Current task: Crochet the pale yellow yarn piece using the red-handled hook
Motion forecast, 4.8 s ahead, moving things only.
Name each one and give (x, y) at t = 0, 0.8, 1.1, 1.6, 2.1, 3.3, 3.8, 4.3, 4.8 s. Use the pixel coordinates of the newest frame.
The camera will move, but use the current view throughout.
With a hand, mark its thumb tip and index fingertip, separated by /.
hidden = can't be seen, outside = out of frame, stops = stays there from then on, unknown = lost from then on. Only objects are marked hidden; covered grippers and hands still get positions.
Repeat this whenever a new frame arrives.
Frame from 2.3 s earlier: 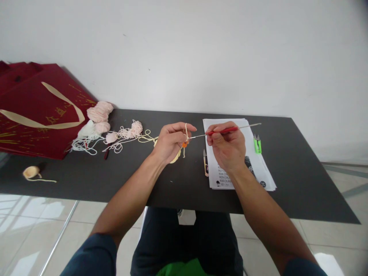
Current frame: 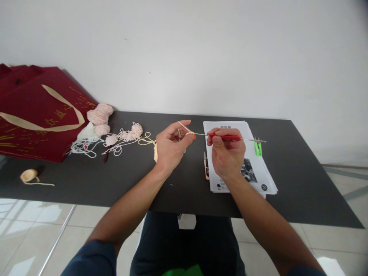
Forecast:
red-handled crochet hook: (228, 137) (210, 158) (210, 155) (224, 139) (226, 138) (215, 134) (214, 133) (215, 140) (211, 150)
left hand: (195, 135)/(191, 122) (189, 131)/(183, 121) (190, 130)/(187, 119) (197, 136)/(193, 122) (192, 136)/(192, 125) (194, 134)/(193, 129) (195, 134)/(192, 123) (196, 134)/(192, 125) (192, 131)/(189, 122)
right hand: (212, 135)/(217, 135) (195, 150)/(194, 146) (195, 149)/(196, 144) (207, 138)/(211, 136) (209, 136)/(213, 136) (209, 129)/(208, 130) (208, 130)/(207, 130) (205, 136)/(205, 135) (197, 147)/(197, 141)

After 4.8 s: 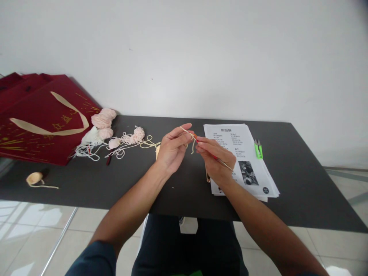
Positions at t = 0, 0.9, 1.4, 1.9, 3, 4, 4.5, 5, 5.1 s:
red-handled crochet hook: (212, 153) (223, 137) (224, 139) (224, 140) (211, 138) (215, 138) (213, 137) (215, 137) (216, 138)
pale yellow crochet piece with orange marker: (193, 136) (193, 140) (190, 144) (185, 149) (194, 140) (197, 138) (196, 138) (191, 139) (191, 140)
left hand: (193, 134)/(190, 125) (195, 140)/(193, 126) (193, 143)/(195, 132) (186, 147)/(195, 140) (196, 142)/(196, 135) (200, 140)/(204, 132) (200, 140)/(198, 128) (193, 139)/(193, 130) (193, 140)/(193, 131)
right hand: (198, 150)/(198, 145) (212, 138)/(218, 136) (212, 138)/(218, 138) (212, 142)/(219, 140) (209, 135)/(209, 137) (211, 134)/(211, 135) (210, 133)/(211, 136) (211, 135)/(212, 137) (211, 136)/(214, 137)

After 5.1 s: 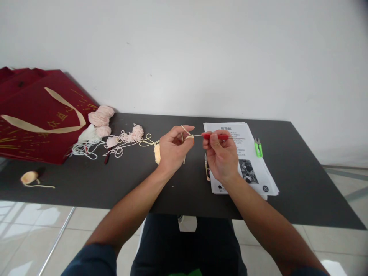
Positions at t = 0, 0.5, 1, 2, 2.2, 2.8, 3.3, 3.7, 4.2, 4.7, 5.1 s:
red-handled crochet hook: (217, 136) (224, 138) (220, 147) (221, 143) (221, 142) (220, 148) (214, 151) (216, 140) (215, 150) (215, 137) (216, 137)
left hand: (193, 138)/(193, 129) (191, 137)/(191, 128) (188, 136)/(189, 129) (188, 134)/(186, 128) (189, 135)/(186, 127) (188, 134)/(185, 128) (188, 134)/(183, 126) (187, 134)/(185, 128) (186, 133)/(184, 128) (191, 136)/(188, 127) (192, 136)/(189, 127)
right hand: (212, 134)/(214, 135) (214, 137)/(219, 137) (208, 143)/(213, 143) (210, 140)/(213, 139) (211, 139)/(215, 138) (207, 144)/(209, 143) (202, 147)/(202, 145) (207, 138)/(209, 136) (204, 145)/(205, 144) (213, 133)/(212, 134) (212, 133)/(213, 135)

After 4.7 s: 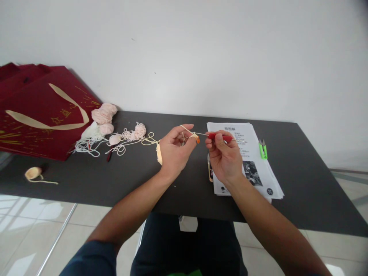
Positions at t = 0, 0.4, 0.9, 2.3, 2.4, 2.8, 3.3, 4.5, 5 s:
red-handled crochet hook: (220, 136) (221, 137) (223, 142) (225, 147) (224, 150) (218, 157) (214, 156) (223, 143) (229, 138)
left hand: (195, 135)/(192, 126) (196, 136)/(193, 126) (195, 134)/(191, 125) (192, 134)/(190, 125) (192, 134)/(188, 125) (191, 133)/(187, 124) (195, 132)/(189, 122) (190, 137)/(193, 126) (193, 143)/(198, 131)
right hand: (218, 133)/(217, 134) (218, 133)/(218, 135) (213, 138)/(216, 137) (211, 143)/(214, 143) (210, 146)/(211, 144) (204, 151)/(203, 146) (199, 151)/(199, 144) (210, 140)/(212, 139) (216, 137)/(222, 137)

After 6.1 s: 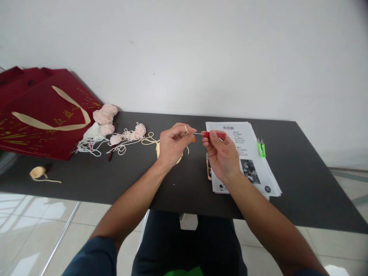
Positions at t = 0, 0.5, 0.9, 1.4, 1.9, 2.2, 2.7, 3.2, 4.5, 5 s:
red-handled crochet hook: (214, 134) (214, 140) (213, 149) (221, 135) (225, 139) (226, 137) (226, 137) (212, 136) (222, 121) (204, 114)
pale yellow crochet piece with orange marker: (192, 137) (194, 136) (191, 135) (195, 138) (191, 139) (188, 143) (184, 146) (195, 138) (193, 136) (181, 131)
left hand: (197, 135)/(195, 130) (196, 132)/(191, 122) (193, 131)/(190, 121) (197, 137)/(195, 125) (194, 137)/(192, 127) (193, 139)/(194, 131) (189, 142)/(195, 137) (200, 138)/(200, 133) (197, 128)/(193, 132) (182, 123)/(181, 126)
right hand: (211, 130)/(209, 134) (205, 139)/(206, 134) (200, 147)/(201, 141) (213, 135)/(217, 134) (214, 137)/(220, 136) (215, 137)/(221, 136) (216, 137)/(221, 136) (209, 133)/(210, 135) (178, 156)/(178, 159) (186, 152)/(189, 151)

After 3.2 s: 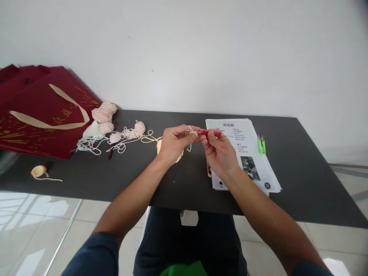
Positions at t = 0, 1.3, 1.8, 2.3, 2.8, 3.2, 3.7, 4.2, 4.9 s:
red-handled crochet hook: (212, 133) (221, 117) (203, 111) (199, 106) (188, 105) (179, 107) (164, 102) (161, 101) (170, 105)
pale yellow crochet piece with orange marker: (194, 135) (192, 132) (180, 128) (179, 123) (173, 119) (166, 120) (153, 117) (150, 117) (158, 118)
large pale yellow yarn ball: (161, 148) (161, 148) (161, 148) (161, 148) (187, 159) (205, 153) (208, 150) (211, 151) (196, 148)
left hand: (200, 135)/(199, 130) (196, 124)/(192, 129) (181, 120)/(180, 123) (178, 116)/(178, 119) (172, 113)/(172, 115) (165, 114)/(164, 117) (150, 108)/(149, 114) (149, 108)/(147, 114) (157, 113)/(156, 116)
right hand: (209, 130)/(210, 132) (177, 154)/(178, 157) (186, 149)/(189, 149) (197, 139)/(197, 137) (196, 154)/(190, 145) (208, 140)/(205, 145) (211, 149)/(203, 136) (209, 146)/(206, 132) (207, 155)/(193, 144)

